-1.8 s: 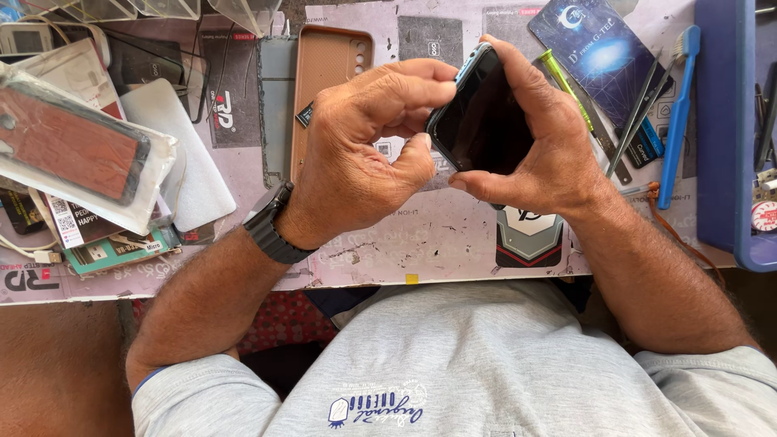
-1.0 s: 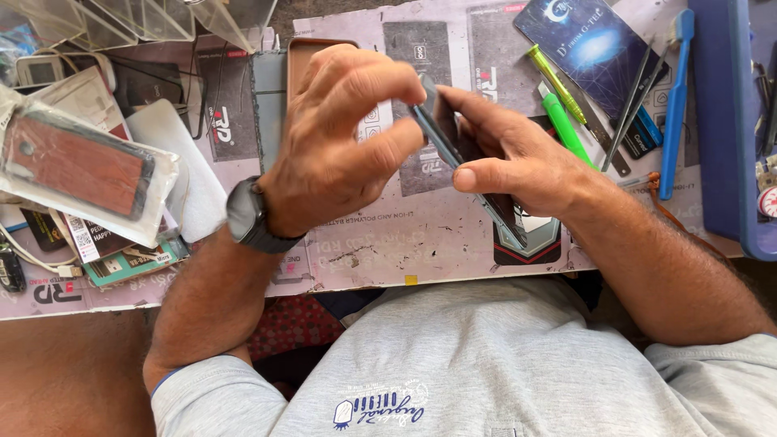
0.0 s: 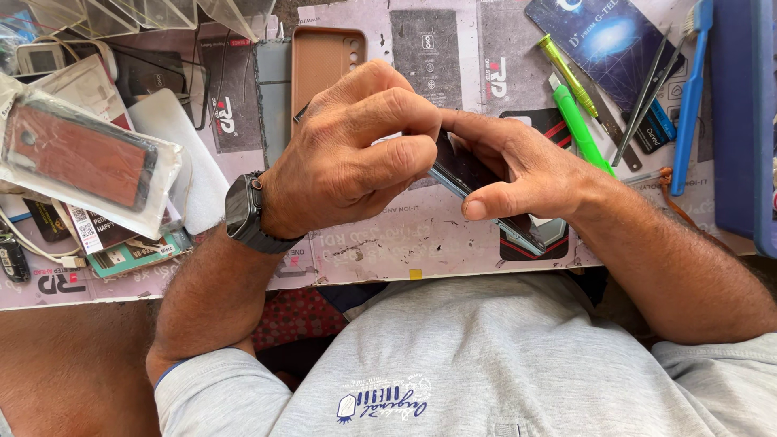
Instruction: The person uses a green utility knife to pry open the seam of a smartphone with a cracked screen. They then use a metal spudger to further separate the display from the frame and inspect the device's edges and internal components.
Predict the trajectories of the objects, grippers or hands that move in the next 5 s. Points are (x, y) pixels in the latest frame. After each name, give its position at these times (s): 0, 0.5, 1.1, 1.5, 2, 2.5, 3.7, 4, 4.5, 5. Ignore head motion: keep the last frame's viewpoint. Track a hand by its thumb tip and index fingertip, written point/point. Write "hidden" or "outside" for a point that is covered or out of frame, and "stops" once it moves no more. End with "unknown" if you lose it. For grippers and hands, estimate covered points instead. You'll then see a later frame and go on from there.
light blue smartphone with black screen: (471, 182) (470, 184) (469, 196) (467, 197) (468, 202) (470, 208) (463, 182) (455, 147) (439, 153) (456, 100)
left hand: (444, 162)/(426, 158) (444, 169)/(423, 157) (451, 205)/(428, 173) (453, 209)/(420, 178) (455, 214)/(414, 183) (459, 222)/(408, 186) (447, 219)/(409, 106) (458, 213)/(413, 93) (452, 197)/(409, 116) (470, 204)/(495, 204)
right hand: (465, 211)/(425, 124) (466, 217)/(422, 127) (481, 229)/(418, 154) (484, 228)/(417, 161) (485, 235)/(422, 169) (495, 245)/(433, 187) (492, 242)/(418, 128) (471, 220)/(445, 101) (453, 209)/(455, 64) (490, 136)/(443, 84)

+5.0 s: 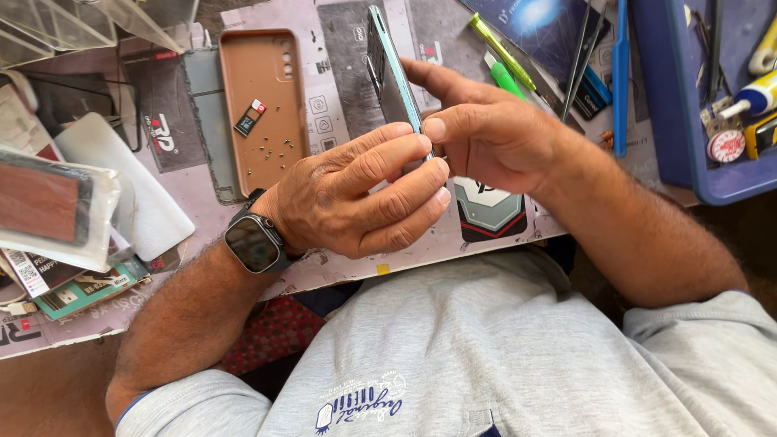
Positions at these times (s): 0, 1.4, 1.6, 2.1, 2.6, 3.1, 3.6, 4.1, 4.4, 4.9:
light blue smartphone with black screen: (396, 87) (419, 116) (417, 105) (408, 146) (401, 153) (402, 179) (400, 175) stops
left hand: (424, 193)/(445, 192) (431, 204)/(443, 207) (424, 199)/(434, 194) (412, 171)/(409, 161) (409, 166)/(408, 177) (406, 176)/(390, 183) (391, 175)/(385, 163) (419, 216)/(424, 208) (417, 207)/(418, 207) (411, 218)/(413, 207)
right hand: (435, 120)/(387, 70) (443, 135)/(396, 51) (438, 139)/(397, 37) (431, 181)/(372, 82) (426, 195)/(373, 101) (425, 198)/(382, 135) (427, 195)/(376, 125) (417, 186)/(370, 105) (418, 191)/(369, 112) (418, 190)/(368, 118)

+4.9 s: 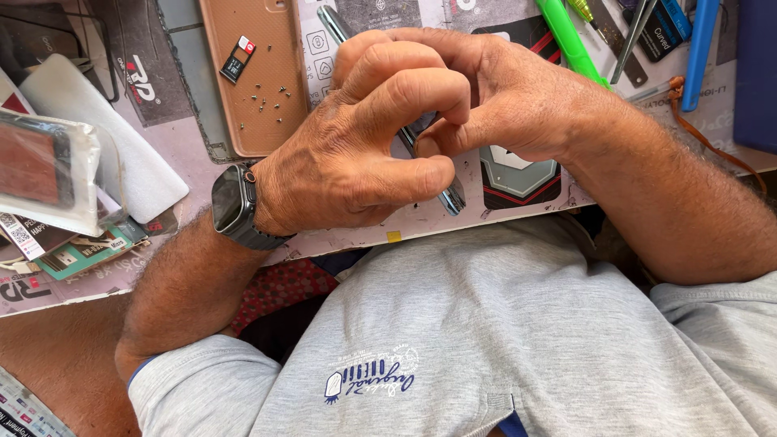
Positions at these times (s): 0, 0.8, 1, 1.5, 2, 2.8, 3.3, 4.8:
light blue smartphone with black screen: (407, 131) (398, 128) (395, 127) (394, 138) (391, 135) (395, 143) (379, 131) (371, 116)
left hand: (419, 186)/(420, 175) (401, 126)/(385, 130) (398, 134)/(379, 131) (404, 154)/(392, 129) (398, 148)/(361, 115) (402, 168)/(339, 94) (398, 158)/(303, 77) (353, 105)/outside
right hand: (427, 153)/(368, 62) (428, 160)/(368, 54) (423, 165)/(361, 52) (417, 165)/(356, 61) (423, 168)/(360, 65) (431, 171)/(367, 76) (419, 174)/(360, 68) (423, 177)/(368, 32)

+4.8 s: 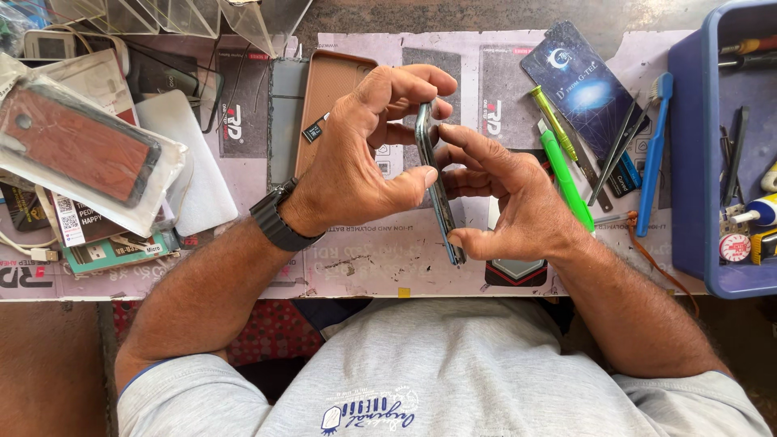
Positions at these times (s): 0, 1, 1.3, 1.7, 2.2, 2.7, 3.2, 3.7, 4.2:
light blue smartphone with black screen: (437, 182) (467, 152) (468, 144) (447, 180) (442, 207) (448, 214) (444, 215) (448, 227) (446, 224)
left hand: (430, 172)/(429, 100) (457, 229)/(454, 75) (466, 229)/(459, 73) (450, 184)/(442, 111) (430, 174)/(420, 156) (438, 190)/(420, 161) (431, 189)/(410, 156) (425, 208)/(405, 160) (423, 205)/(392, 157)
right hand: (457, 236)/(444, 129) (470, 195)/(474, 79) (461, 198)/(478, 78) (457, 236)/(445, 116) (472, 255)/(431, 147) (475, 261)/(431, 153) (477, 264)/(430, 157) (473, 276)/(421, 169) (473, 277)/(420, 170)

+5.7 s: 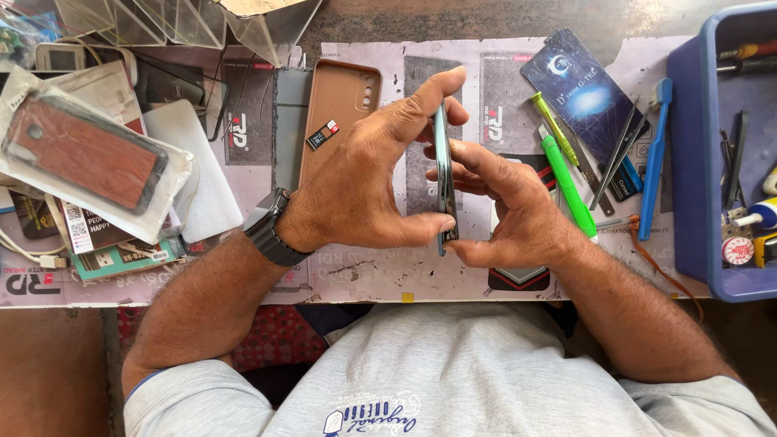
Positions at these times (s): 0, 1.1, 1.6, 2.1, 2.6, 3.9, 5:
light blue smartphone with black screen: (444, 176) (445, 166) (438, 150) (439, 157) (431, 158) (438, 151) (436, 143)
flat dark metal spudger blade: (586, 171) (586, 171) (586, 171) (586, 171) (586, 171) (619, 144) (579, 171)
left hand: (443, 220)/(447, 77) (467, 190)/(425, 41) (455, 173)/(445, 82) (450, 172)/(440, 86) (445, 172)/(430, 86) (454, 179)/(420, 46) (463, 182)/(410, 54)
right hand: (449, 246)/(446, 144) (456, 235)/(449, 118) (453, 216)/(442, 118) (633, 167)/(646, 152) (589, 191)/(603, 189) (580, 163)/(590, 149) (489, 139)/(509, 132)

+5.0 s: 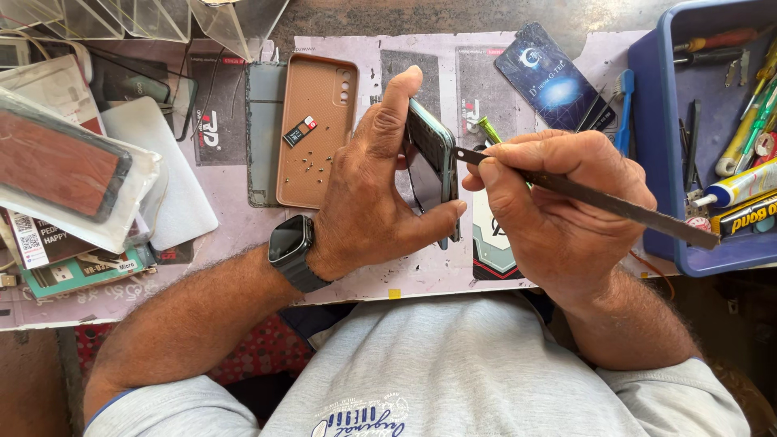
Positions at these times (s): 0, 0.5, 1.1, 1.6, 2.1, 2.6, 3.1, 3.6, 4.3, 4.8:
flat dark metal spudger blade: (585, 197) (574, 181) (575, 199) (583, 194) (610, 160) (502, 168) (501, 168) (628, 182) (603, 164) (591, 191)
left hand: (458, 202)/(404, 72) (460, 183)/(401, 71) (453, 188)/(408, 70) (457, 188)/(407, 75) (433, 163)/(386, 50) (432, 168)/(396, 53) (429, 173)/(393, 51) (444, 200)/(404, 70) (448, 191)/(396, 64) (455, 185)/(393, 63)
right hand: (491, 163)/(513, 157) (485, 166)/(505, 151) (500, 162)/(509, 156) (504, 160)/(534, 154) (520, 164)/(499, 156) (454, 238)/(437, 153) (475, 203)/(458, 158) (548, 173)/(543, 150) (513, 153)/(527, 141) (502, 164)/(525, 154)

